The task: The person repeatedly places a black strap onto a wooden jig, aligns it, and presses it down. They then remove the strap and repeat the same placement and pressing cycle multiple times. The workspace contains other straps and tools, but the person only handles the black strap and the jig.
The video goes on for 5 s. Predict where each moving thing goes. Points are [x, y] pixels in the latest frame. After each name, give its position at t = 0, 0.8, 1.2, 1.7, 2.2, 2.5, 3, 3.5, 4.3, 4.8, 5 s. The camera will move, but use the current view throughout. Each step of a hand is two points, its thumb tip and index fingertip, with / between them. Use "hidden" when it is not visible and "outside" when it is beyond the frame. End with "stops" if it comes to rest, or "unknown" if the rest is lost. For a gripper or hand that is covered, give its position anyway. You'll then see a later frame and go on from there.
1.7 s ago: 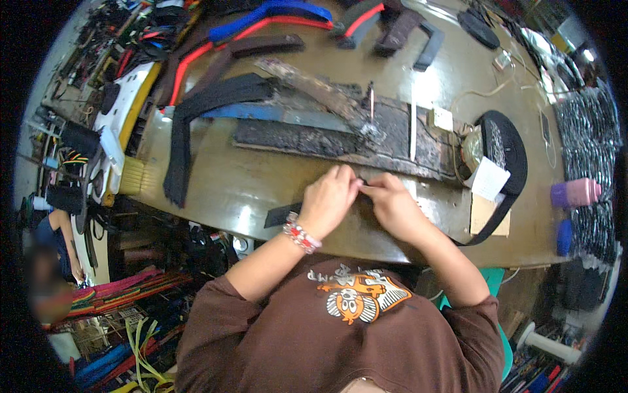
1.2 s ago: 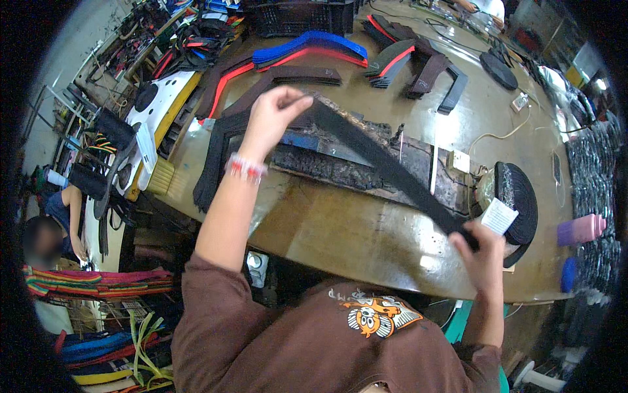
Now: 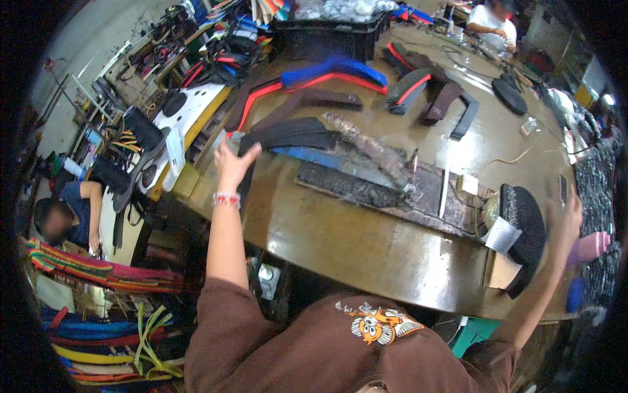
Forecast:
stack of black V-shaped straps: [257, 140] [410, 225] [421, 267] [397, 281] [401, 246] [359, 222] [360, 222] [361, 224] [364, 226] [357, 224] [337, 148]
white marking pencil: [444, 192] [444, 192] [444, 192] [444, 192] [444, 192] [444, 192] [475, 267] [457, 285] [461, 194] stops
left hand: [256, 149]/[224, 138] [290, 296]/[352, 268] [420, 296]/[427, 288] [363, 304]/[365, 298] [399, 268]/[391, 253] [362, 232]/[354, 212] [416, 264]/[422, 252] [415, 263]/[418, 252] [342, 247]/[334, 218] [341, 242]/[332, 220] [324, 182]/[301, 153]
right hand: [557, 202]/[572, 187] [339, 265]/[348, 247] [439, 275]/[456, 237] [433, 286]/[439, 276] [433, 284]/[436, 235] [443, 215]/[448, 212] [455, 246]/[449, 247] [432, 265]/[435, 261] [391, 253]/[402, 224] [383, 260]/[394, 234] [394, 192]/[399, 160]

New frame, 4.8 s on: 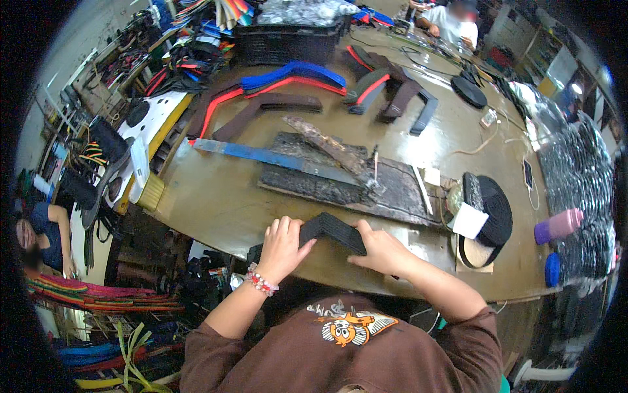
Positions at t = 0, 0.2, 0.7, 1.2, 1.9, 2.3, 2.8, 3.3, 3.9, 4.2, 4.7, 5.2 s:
stack of black V-shaped straps: [323, 223] [298, 148] [298, 66] stops
roll of black webbing: [493, 208] [493, 208] [493, 208] [493, 208] [493, 208] [491, 210] [539, 210] [539, 210] [539, 210] [492, 204] [516, 181] [528, 197]
black strap piece: hidden hidden hidden hidden hidden hidden hidden hidden hidden hidden [361, 237] [412, 280]
left hand: [309, 242]/[298, 221] [287, 183]/[264, 155] [280, 84]/[265, 77] [280, 70]/[270, 55] [345, 230]/[365, 206] [340, 215]/[355, 198] [323, 208]/[340, 195] [305, 227]/[324, 216] [391, 269]/[410, 266] [445, 271]/[452, 264] [274, 250]/[265, 238] [329, 248]/[331, 236]
right hand: [352, 255]/[360, 230] [358, 188]/[361, 156] [329, 86]/[338, 70] [395, 95]/[391, 57] [486, 240]/[492, 235] [473, 228]/[484, 221] [564, 279]/[599, 261] unknown

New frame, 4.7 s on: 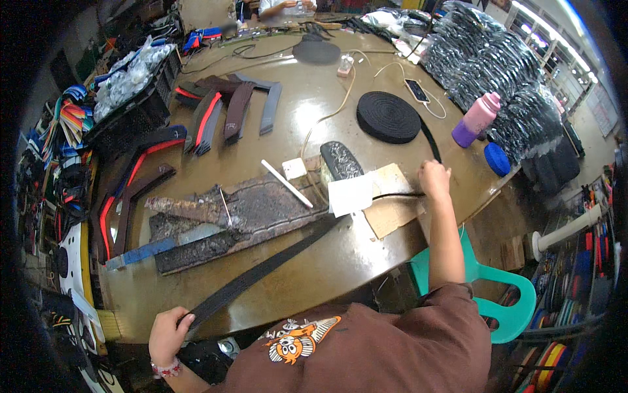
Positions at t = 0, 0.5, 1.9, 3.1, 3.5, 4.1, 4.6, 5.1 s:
roll of black webbing: [388, 116] [398, 134] [376, 132] stops
black strap piece: [260, 270] [307, 297] [217, 201] [220, 209] [219, 240] [262, 264] [225, 243] [175, 204]
left hand: [201, 323]/[191, 316] [224, 308]/[212, 301] [194, 217]/[189, 204] [210, 208]/[184, 205] [206, 240]/[203, 243] [253, 266]/[250, 265] [207, 244]/[203, 246] [168, 198]/[159, 205]
right hand: [420, 171]/[424, 168] [410, 276]/[407, 251] [252, 200]/[262, 187] [263, 213]/[277, 212] [287, 247]/[273, 233] [276, 274]/[265, 262] [307, 292]/[292, 265] [281, 221]/[299, 214]

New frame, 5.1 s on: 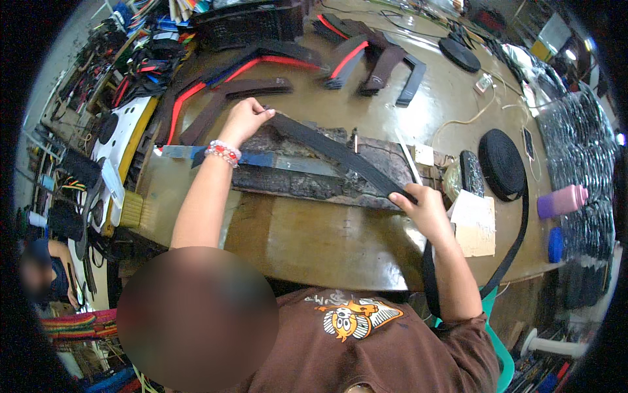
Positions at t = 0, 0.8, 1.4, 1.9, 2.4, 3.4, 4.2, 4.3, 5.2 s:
black strap piece: [280, 122] [192, 151] [185, 160] [185, 160] [185, 160] [185, 160] [185, 160] [185, 160] hidden
black strap piece: hidden [377, 151] [337, 145] [335, 152] [333, 151] [348, 222] [285, 125] [286, 126] [182, 162]
left hand: [272, 113]/[257, 115] [197, 138]/[185, 133] [289, 146]/[290, 125] [328, 147]/[289, 130] [329, 160]/[333, 150] [346, 221]/[337, 215] [278, 115]/[263, 116] [275, 116]/[262, 117] [304, 140]/[308, 134]
right hand: [390, 195]/[406, 197] [398, 172]/[402, 181] [392, 178]/[404, 177] [378, 186]/[387, 195] [407, 208]/[406, 197] [371, 239]/[356, 218] [387, 200]/[402, 206] [385, 201]/[402, 208] [335, 149]/[348, 146]

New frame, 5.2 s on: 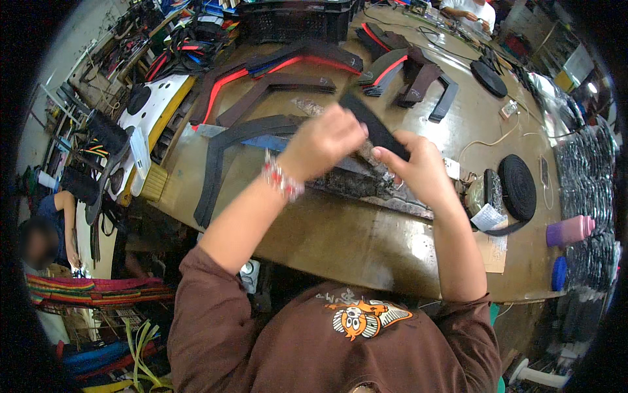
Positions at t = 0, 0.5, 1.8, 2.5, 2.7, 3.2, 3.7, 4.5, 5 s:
black strap piece: [373, 126] [369, 148] [363, 228] [376, 228] [356, 188] [325, 122] [321, 119] [221, 134] [221, 134]
black strap piece: hidden hidden hidden hidden hidden hidden hidden [365, 136] [373, 156]
left hand: [349, 138]/[354, 133] [332, 142]/[333, 123] [364, 221]/[357, 218] [377, 226]/[370, 219] [347, 179]/[339, 178] [318, 110]/[305, 109] [310, 106]/[296, 105] [322, 118]/[325, 115] [346, 143]/[332, 132]
right hand: [378, 150]/[388, 149] [419, 181]/[432, 183] [390, 237]/[389, 224] [395, 248]/[397, 220] [444, 254]/[455, 238] [426, 205]/[442, 207] [422, 216]/[435, 226] [412, 173]/[426, 164] [412, 199]/[424, 204]

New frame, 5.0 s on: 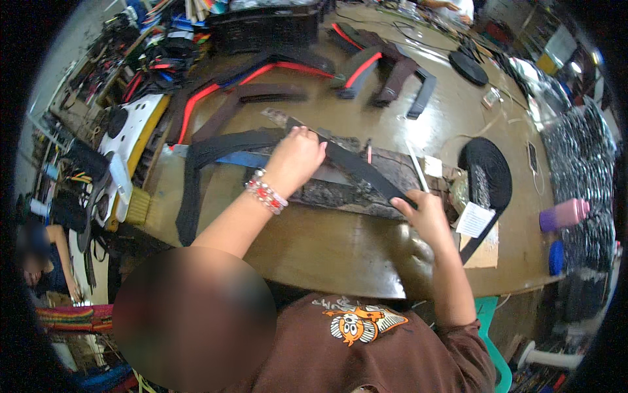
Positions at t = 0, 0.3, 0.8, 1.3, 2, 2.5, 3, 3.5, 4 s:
black strap piece: [348, 162] [348, 163] [346, 158] [350, 232] [347, 208] [298, 129] [298, 130] [192, 159] [192, 159]
black strap piece: hidden hidden hidden hidden hidden hidden hidden [378, 178] [355, 160]
left hand: [321, 151]/[306, 140] [343, 157]/[309, 149] [341, 164]/[344, 157] [344, 230]/[341, 226] [336, 202]/[327, 201] [290, 119]/[277, 121] [290, 119]/[277, 120] [251, 158]/[238, 143] [314, 153]/[315, 138]
right hand: [393, 202]/[407, 206] [389, 202]/[402, 210] [413, 230]/[411, 220] [374, 250]/[364, 235] [429, 255]/[434, 235] [411, 200]/[427, 200] [399, 211]/[413, 219] [398, 210]/[404, 222] [396, 188]/[409, 181]

